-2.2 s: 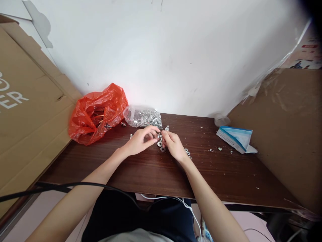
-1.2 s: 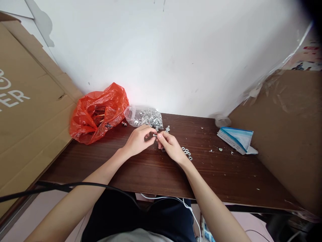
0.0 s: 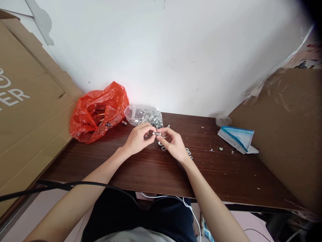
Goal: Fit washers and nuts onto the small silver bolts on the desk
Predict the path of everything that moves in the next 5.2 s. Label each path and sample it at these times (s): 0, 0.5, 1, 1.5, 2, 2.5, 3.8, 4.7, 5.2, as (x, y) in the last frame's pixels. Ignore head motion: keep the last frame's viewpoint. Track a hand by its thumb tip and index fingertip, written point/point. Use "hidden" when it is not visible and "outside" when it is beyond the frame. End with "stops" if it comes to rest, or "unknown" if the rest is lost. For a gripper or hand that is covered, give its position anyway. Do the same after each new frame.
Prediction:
small silver bolt with washer and nut: (157, 134) (158, 134) (159, 135) (156, 132) (150, 126) (144, 120) (156, 135) (157, 138) (158, 141)
left hand: (153, 135)/(156, 135) (155, 135)/(158, 133) (156, 135)/(158, 134) (152, 134)/(155, 133) (148, 124)/(146, 133) (146, 119)/(145, 119) (156, 136)/(157, 136) (157, 138)/(156, 141) (157, 140)/(157, 144)
right hand: (157, 136)/(157, 133) (158, 136)/(159, 135) (159, 137)/(160, 136) (158, 136)/(158, 129) (158, 135)/(158, 133) (158, 135)/(158, 134) (157, 136)/(157, 134) (158, 136)/(158, 141) (157, 135)/(160, 148)

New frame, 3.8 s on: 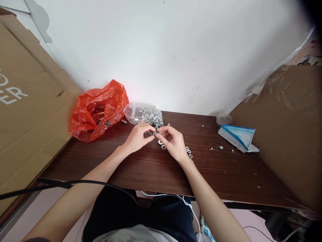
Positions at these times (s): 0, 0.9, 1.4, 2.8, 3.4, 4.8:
small silver bolt with washer and nut: (155, 133) (156, 136) (158, 140) (156, 139) (156, 137) (157, 136)
left hand: (156, 135)/(156, 135) (156, 137)/(156, 140) (156, 139)/(157, 142) (155, 138)/(153, 141) (155, 137)/(154, 138) (156, 136)/(155, 138)
right hand: (156, 135)/(157, 132) (157, 135)/(158, 140) (157, 133)/(160, 147) (156, 136)/(161, 147) (158, 135)/(161, 141) (159, 134)/(161, 141)

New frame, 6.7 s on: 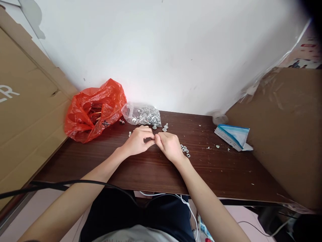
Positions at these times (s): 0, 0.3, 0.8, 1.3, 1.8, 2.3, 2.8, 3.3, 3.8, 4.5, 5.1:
small silver bolt with washer and nut: (154, 138) (152, 134) (150, 131) (150, 134) (152, 133) (152, 133) (152, 132) (154, 132) (157, 130) stops
left hand: (156, 139)/(153, 143) (154, 135)/(150, 140) (148, 131)/(147, 135) (155, 137)/(147, 141) (154, 135)/(154, 137) (154, 135)/(154, 137) (154, 135)/(153, 137) (154, 135)/(153, 136) (154, 132)/(157, 129) (155, 131)/(155, 129) (149, 119)/(155, 130)
right hand: (156, 135)/(159, 144) (154, 129)/(157, 142) (151, 126)/(151, 138) (150, 130)/(156, 137) (152, 126)/(155, 138) (152, 126)/(155, 138) (152, 126)/(156, 137) (153, 125)/(156, 136) (160, 121)/(164, 135) (163, 120)/(167, 134) (165, 119)/(167, 133)

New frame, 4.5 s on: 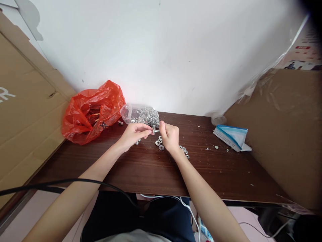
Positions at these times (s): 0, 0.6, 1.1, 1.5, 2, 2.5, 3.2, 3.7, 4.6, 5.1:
small silver bolt with washer and nut: (156, 130) (157, 129) (156, 129) (154, 130) (150, 125) stops
left hand: (153, 132)/(153, 131) (148, 121)/(154, 131) (152, 130)/(154, 128) (153, 132)/(154, 128) (151, 128)/(149, 122) stops
right hand: (162, 122)/(166, 135) (164, 120)/(166, 135) (162, 119)/(164, 134) (159, 121)/(160, 135) (153, 122)/(153, 129) (150, 127)/(151, 124) (148, 128)/(150, 126) (148, 130)/(149, 126) (151, 124)/(152, 129) (149, 128)/(150, 127)

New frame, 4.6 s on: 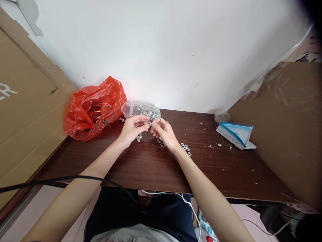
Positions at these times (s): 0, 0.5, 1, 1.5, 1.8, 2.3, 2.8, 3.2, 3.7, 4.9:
left hand: (152, 127)/(150, 119) (151, 127)/(150, 119) (152, 127)/(149, 120) (152, 126)/(147, 122) (154, 127)/(149, 124) (153, 126)/(148, 124) (154, 127)/(148, 124) (153, 128)/(147, 124) (151, 126)/(148, 121) (148, 120)/(148, 120)
right hand: (152, 121)/(153, 126) (150, 125)/(151, 124) (150, 125)/(152, 124) (150, 127)/(151, 123) (152, 123)/(153, 131) (153, 125)/(154, 130) (153, 125)/(155, 134) (153, 123)/(153, 135) (152, 124)/(151, 125) (152, 124)/(152, 127)

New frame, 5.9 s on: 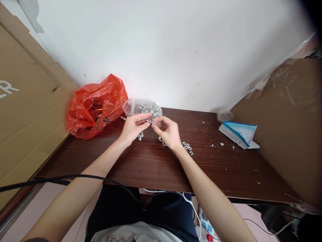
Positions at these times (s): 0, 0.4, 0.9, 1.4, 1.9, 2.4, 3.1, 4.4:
left hand: (154, 124)/(152, 115) (152, 124)/(153, 120) (153, 124)/(151, 117) (153, 124)/(152, 118) (153, 125)/(152, 119) (153, 125)/(152, 119) (154, 128)/(156, 123) (150, 124)/(154, 119)
right hand: (152, 125)/(153, 122) (155, 124)/(152, 120) (154, 124)/(153, 120) (155, 122)/(155, 126) (155, 123)/(156, 125) (155, 124)/(157, 133) (153, 124)/(157, 132) (152, 125)/(152, 122)

